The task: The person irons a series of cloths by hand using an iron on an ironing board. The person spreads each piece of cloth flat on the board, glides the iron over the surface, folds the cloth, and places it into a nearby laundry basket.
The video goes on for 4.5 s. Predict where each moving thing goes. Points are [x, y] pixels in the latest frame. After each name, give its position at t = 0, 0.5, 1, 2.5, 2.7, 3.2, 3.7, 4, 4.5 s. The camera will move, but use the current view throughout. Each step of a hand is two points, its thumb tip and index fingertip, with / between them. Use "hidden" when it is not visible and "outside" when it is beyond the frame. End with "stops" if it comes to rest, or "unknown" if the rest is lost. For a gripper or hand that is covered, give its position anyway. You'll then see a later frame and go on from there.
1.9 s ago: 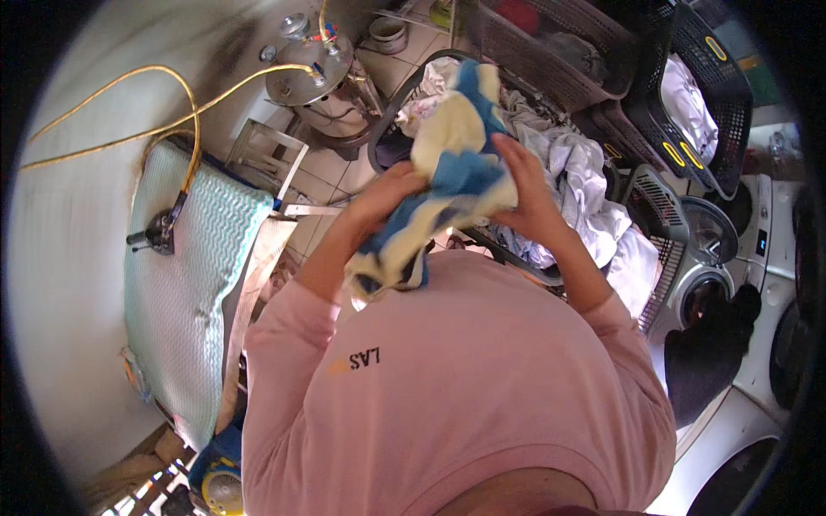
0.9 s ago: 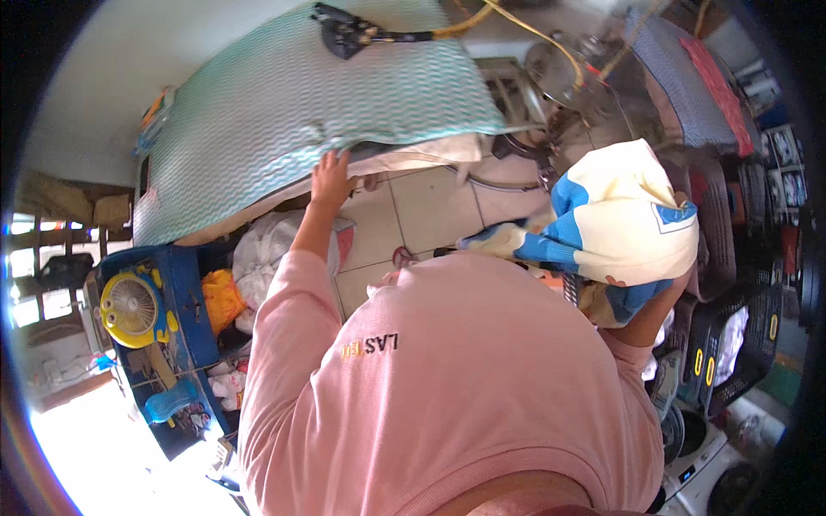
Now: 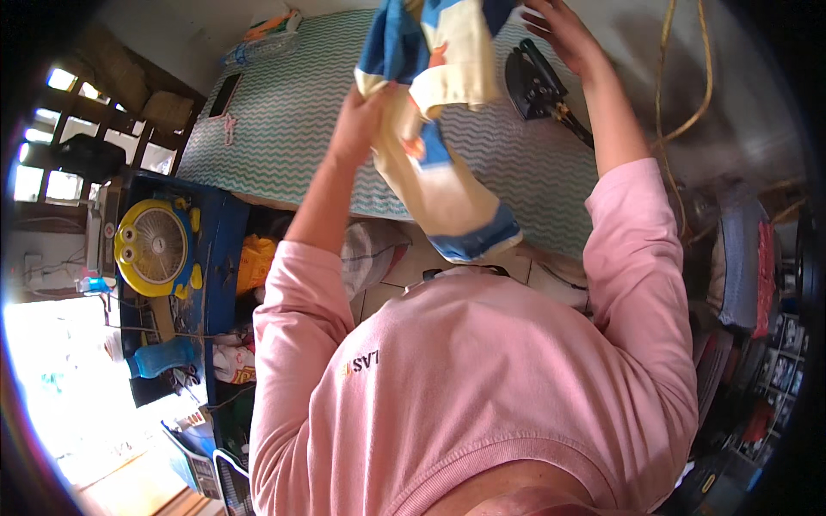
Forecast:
cream and blue striped tulip cloth: [426, 110] [400, 121] [391, 98] [442, 37] [444, 6] [443, 151] [439, 150] [447, 160] [397, 146]
left hand: [395, 85]/[396, 80] [393, 191]/[388, 201] [415, 187]/[404, 171] [242, 11]/[239, 12] [214, 32]/[214, 29] [257, 129]/[256, 127] [243, 126]/[243, 129] [265, 161]/[261, 167] [257, 151]/[252, 152]
right hand: outside [535, 67]/[535, 48] [483, 20]/[486, 21] [756, 221]/[759, 219] [728, 220]/[730, 215] [631, 293]/[629, 288] [649, 296]/[647, 295] [657, 315]/[655, 313] [348, 71]/[356, 67]

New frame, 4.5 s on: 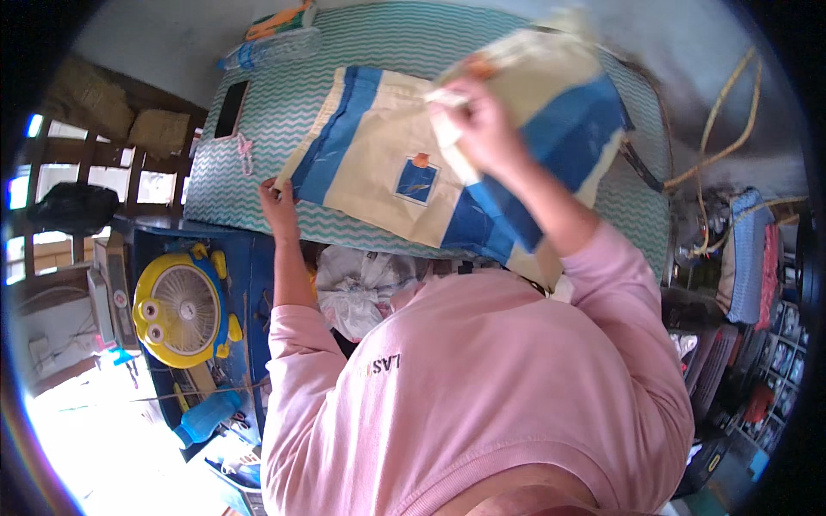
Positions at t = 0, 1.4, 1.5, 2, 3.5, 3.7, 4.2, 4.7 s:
cream and blue striped tulip cloth: [465, 181] [379, 168] [384, 165] [419, 224] [592, 275] [563, 67] [477, 129] [478, 139]
left hand: [287, 180]/[280, 181] [323, 108]/[300, 88] [331, 99]/[313, 79] [258, 171]/[274, 137] [499, 132]/[485, 108] outside [339, 183]/[349, 171] [372, 107]/[363, 112]
right hand: [436, 106]/[441, 98] [333, 89]/[337, 78] [337, 90]/[340, 79] [572, 226]/[572, 194] [742, 324]/[749, 303] unknown

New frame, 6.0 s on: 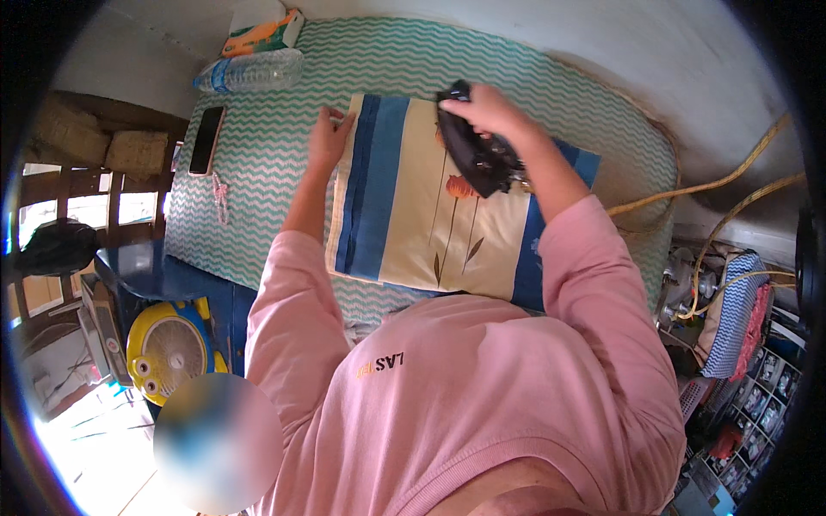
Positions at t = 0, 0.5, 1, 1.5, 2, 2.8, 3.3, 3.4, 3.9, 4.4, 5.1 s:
cream and blue striped tulip cloth: [452, 209] [452, 209] [452, 209] [452, 209] [452, 209] [452, 207] [468, 249] [480, 215] [524, 130] [502, 217] [489, 213]
black steam iron: [475, 144] [542, 253] [403, 175] [417, 240] [472, 304] [635, 188] [635, 188] [635, 188] [635, 188] [635, 188] [622, 156]
left hand: [344, 120]/[333, 123] [341, 237]/[340, 240] [339, 234]/[334, 236] [335, 237]/[332, 239] [330, 238]/[327, 237] [419, 278]/[426, 281] [328, 293]/[353, 269] [322, 209]/[347, 196] [392, 170]/[387, 144] [420, 197]/[416, 193] [404, 264]/[398, 265]
right hand: [440, 106]/[465, 117] [527, 208]/[541, 206] [370, 136]/[407, 134] [399, 198]/[421, 182] [462, 293]/[473, 265] [490, 101]/[500, 81] [606, 139]/[590, 98] [631, 136]/[621, 98] [638, 210]/[650, 168] [589, 235]/[604, 209] [620, 125]/[633, 116]

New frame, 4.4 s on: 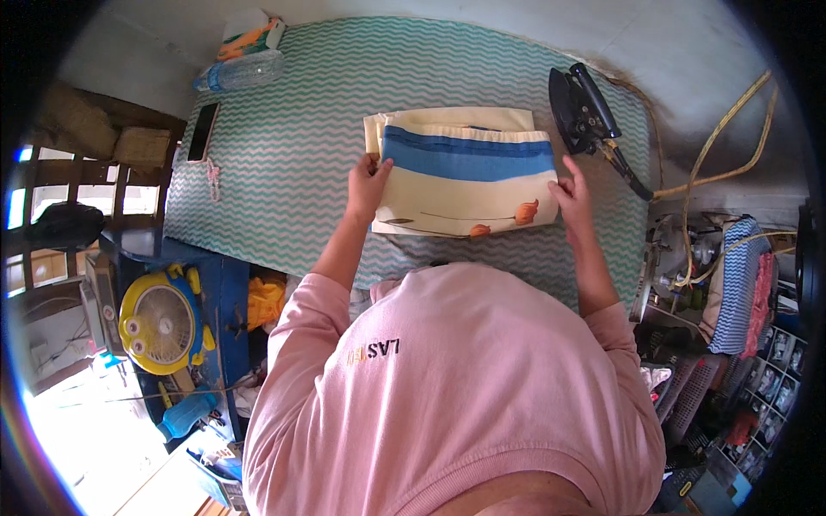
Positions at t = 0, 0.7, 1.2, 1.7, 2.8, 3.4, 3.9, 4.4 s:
black steam iron: [581, 112] [579, 112] [545, 111] [396, 156] [489, 184] [513, 155] [420, 184] [489, 210]
left hand: [386, 162]/[384, 161] [377, 228]/[371, 230] [378, 226]/[377, 229] [372, 231]/[367, 229] [378, 214]/[371, 211] [378, 223]/[375, 230] [375, 238]/[375, 245] [338, 224]/[339, 219]
right hand: [552, 186]/[567, 162] [576, 86]/[589, 78] [546, 88]/[559, 96] [362, 144]/[385, 138] [481, 177]/[489, 156] [490, 125]/[506, 127] [388, 177]/[403, 157] [467, 198]/[481, 178]

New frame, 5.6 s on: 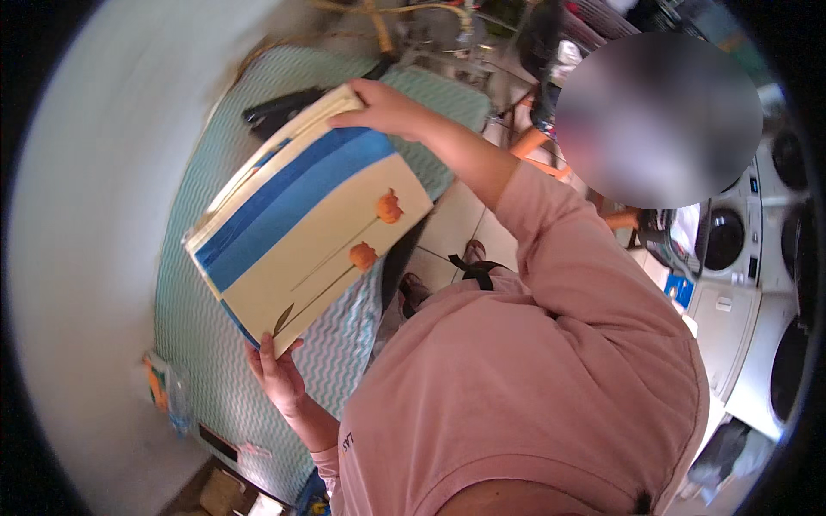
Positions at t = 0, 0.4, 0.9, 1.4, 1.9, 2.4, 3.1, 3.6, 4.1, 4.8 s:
cream and blue striped tulip cloth: [310, 219] [583, 203] [686, 245] [689, 205] stops
white floral cloth: hidden [570, 71] [570, 71] [570, 71] [656, 143] [604, 190] [527, 165] [378, 197] [374, 179] [263, 191]
left hand: [266, 335]/[259, 317] [521, 192]/[514, 186] [681, 181]/[679, 178] [617, 95]/[617, 74] [661, 157]/[661, 147] [578, 214]/[569, 208] [358, 278]/[345, 267] [389, 294]/[384, 261] [347, 283]/[344, 270] [222, 349]/[206, 345]
right hand: [335, 123]/[339, 109] [642, 184]/[642, 184] [724, 277]/[720, 281] [710, 260]/[713, 267] [671, 149]/[655, 148] [634, 173]/[621, 178] [568, 147]/[545, 153] [411, 150]/[384, 158] [407, 128]/[396, 138] [447, 95]/[428, 85]

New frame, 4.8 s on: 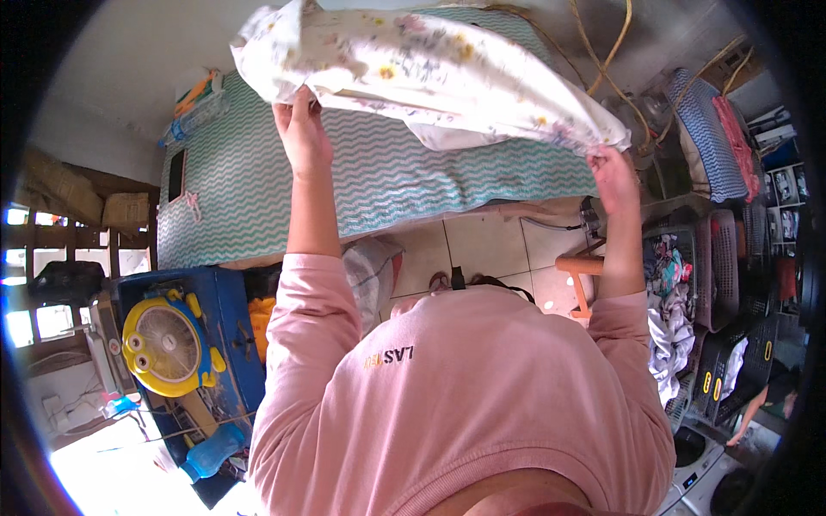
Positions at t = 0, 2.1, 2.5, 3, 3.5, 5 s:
white floral cloth: [426, 75] [465, 126] [532, 167] [574, 324] [579, 299] hidden
left hand: [304, 93]/[296, 81] [378, 108]/[358, 80] [444, 137]/[442, 113] [545, 324]/[563, 312] [485, 237]/[485, 227] unknown
right hand: [598, 147]/[592, 131] [506, 142]/[507, 134] [641, 255]/[652, 240] [692, 443]/[702, 438] [677, 349]/[683, 334] unknown

